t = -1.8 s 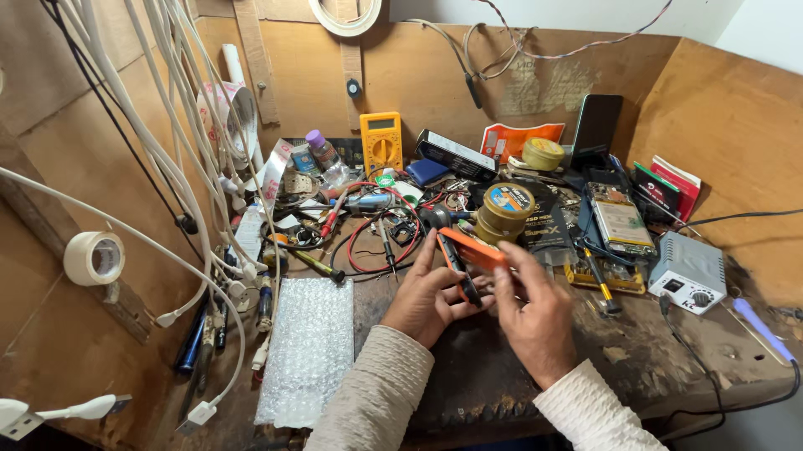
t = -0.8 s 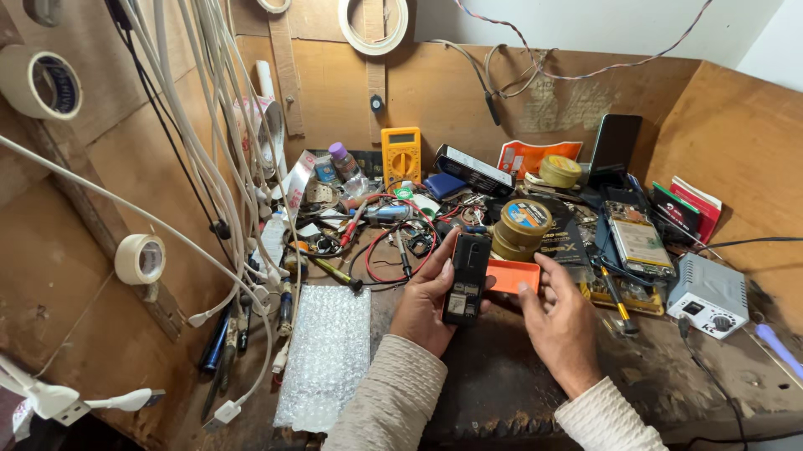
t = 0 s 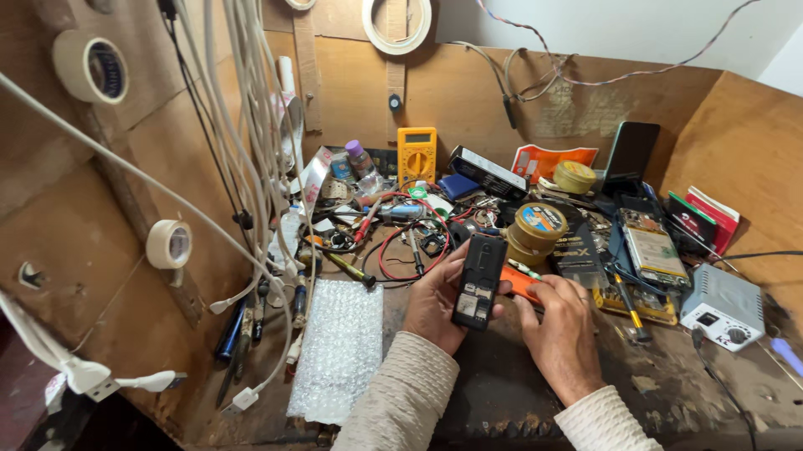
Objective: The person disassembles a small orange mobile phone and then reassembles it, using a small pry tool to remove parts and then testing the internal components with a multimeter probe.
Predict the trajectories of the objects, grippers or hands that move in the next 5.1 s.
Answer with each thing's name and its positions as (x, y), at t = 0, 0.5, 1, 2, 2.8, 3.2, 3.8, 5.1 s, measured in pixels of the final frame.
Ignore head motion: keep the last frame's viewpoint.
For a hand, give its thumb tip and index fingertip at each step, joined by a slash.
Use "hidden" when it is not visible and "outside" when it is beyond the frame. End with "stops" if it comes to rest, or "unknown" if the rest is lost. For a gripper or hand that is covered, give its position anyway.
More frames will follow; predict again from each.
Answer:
small black and orange phone body: (479, 281) (472, 279) (486, 282) (472, 317) stops
red multimeter probe: (368, 222) (368, 222) (368, 222) (368, 222) (368, 222) (368, 222) (373, 203) (403, 243)
black multimeter probe: (415, 252) (415, 252) (415, 252) (415, 252) (440, 245) (498, 247) (511, 264) (433, 247)
left hand: (456, 261)/(477, 236) (450, 254)/(482, 249) (474, 269)/(478, 250) (387, 247)/(397, 237) (444, 245)/(427, 233) (413, 243)/(419, 238) (368, 226)/(360, 213) (421, 238)/(430, 255)
right hand: (521, 301)/(533, 288) (530, 302)/(542, 287) (523, 287)/(535, 276) (482, 301)/(483, 280) (480, 248)/(466, 259) (491, 259)/(475, 275) (499, 285)/(535, 283) (435, 259)/(438, 206)

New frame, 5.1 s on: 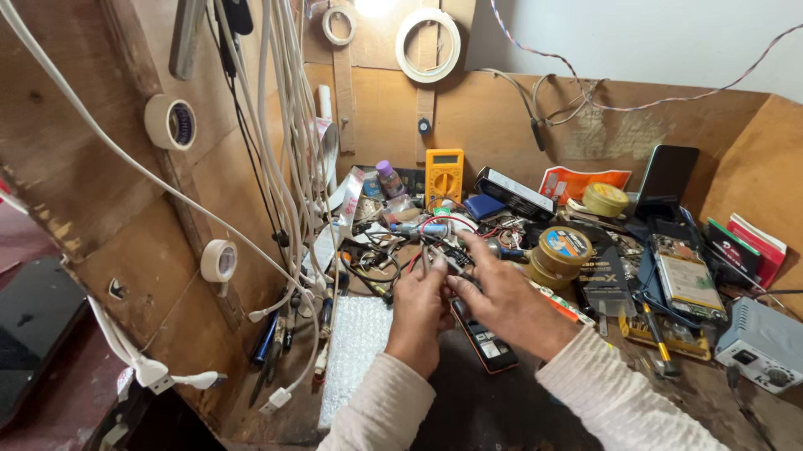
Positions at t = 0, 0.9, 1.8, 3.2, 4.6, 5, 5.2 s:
small black and orange phone body: (487, 341) (479, 333) (479, 337) (483, 340) (476, 321) (476, 326) (476, 330)
red multimeter probe: (424, 261) (363, 257) (355, 270) (348, 269) (341, 272) stops
black multimeter probe: (452, 266) (400, 261) (385, 269) stops
left hand: (441, 257)/(450, 273) (374, 248)/(388, 252) (367, 259)/(378, 265) (364, 260)/(374, 264) (356, 263)/(365, 259) stops
right hand: (453, 278)/(458, 228) (467, 348)/(497, 324) (464, 356)/(502, 339) (470, 355)/(505, 332) (409, 341)/(422, 303) (414, 320)/(430, 285) (422, 334)/(432, 297)

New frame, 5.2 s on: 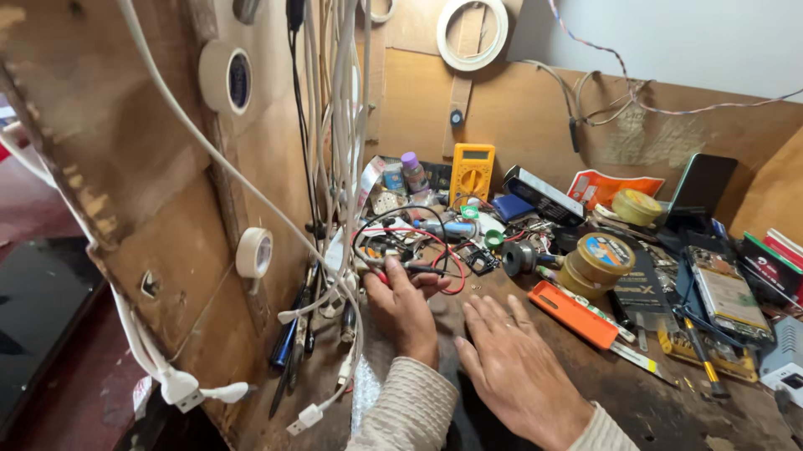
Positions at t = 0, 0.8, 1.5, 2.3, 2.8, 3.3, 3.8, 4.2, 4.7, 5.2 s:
small black and orange phone body: (519, 346) (517, 358) (500, 338) (505, 348) stops
red multimeter probe: (375, 272) (388, 267) (426, 247) (441, 254) (473, 249) (435, 254) (429, 254) (424, 260) (430, 256) (433, 255)
black multimeter probe: (414, 268) (429, 269) (458, 258) (482, 277) (482, 250) (444, 274) (442, 280) (436, 288) (440, 282) (438, 276)
left hand: (388, 261)/(398, 260) (400, 257)/(413, 262) (446, 251)/(454, 257) (443, 256)/(466, 276) (468, 271)/(476, 253) (440, 262)/(460, 264) (441, 264)/(452, 272) (438, 266)/(444, 272) (441, 263)/(449, 272) (446, 264)/(451, 275)
right hand: (463, 347)/(473, 306) (498, 372)/(537, 322) (490, 357)/(518, 315) (490, 300)/(492, 281) (497, 282)/(490, 266) (509, 261)/(505, 252) (499, 185)/(500, 186) (481, 186)/(472, 182) (486, 182)/(480, 179) (472, 184)/(483, 189)

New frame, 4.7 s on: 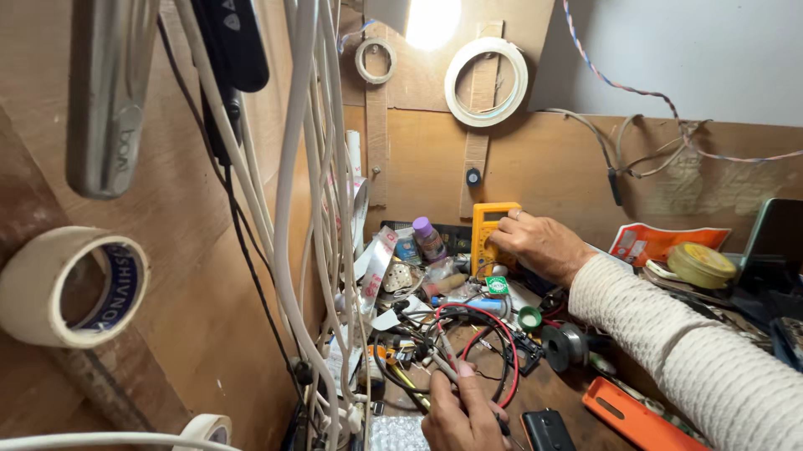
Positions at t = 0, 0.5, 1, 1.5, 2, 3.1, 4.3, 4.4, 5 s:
small black and orange phone body: (548, 433) (548, 433) (548, 433) (548, 433) (548, 433) (548, 433) outside outside outside
red multimeter probe: (449, 351) (454, 352) (451, 357) (451, 358) (490, 376) (551, 417) (502, 413) (504, 412) (508, 410)
black multimeter probe: (464, 386) (462, 382) (462, 385) (459, 384) (495, 400) (675, 429) (631, 431) (630, 429) (641, 405)
left hand: (464, 362)/(474, 370) (470, 366)/(478, 378) (470, 367)/(477, 378) (468, 365)/(476, 377) (518, 405)/(514, 393) outside (526, 438)/(522, 449) (529, 439)/outside (537, 429)/(535, 433)
right hand: (511, 245)/(502, 241) (493, 247)/(507, 252) (495, 252)/(512, 254) (489, 250)/(505, 247) outside/(521, 419) outside outside outside (621, 439)/(617, 450)

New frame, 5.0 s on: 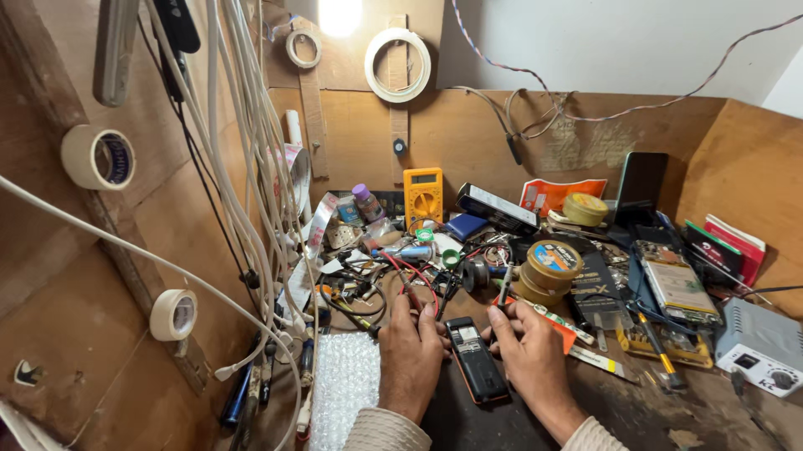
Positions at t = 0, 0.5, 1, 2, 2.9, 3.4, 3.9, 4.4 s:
red multimeter probe: (410, 297) (410, 293) (424, 309) (426, 303) (425, 303) stops
black multimeter probe: (504, 288) (515, 286) (527, 314) (517, 323) stops
left hand: (429, 306)/(430, 312) (430, 309)/(430, 303) (441, 308)/(436, 310) stops
right hand: (490, 311)/(492, 324) (501, 309)/(498, 321) (497, 323)/(497, 311) (480, 325)/(486, 328) stops

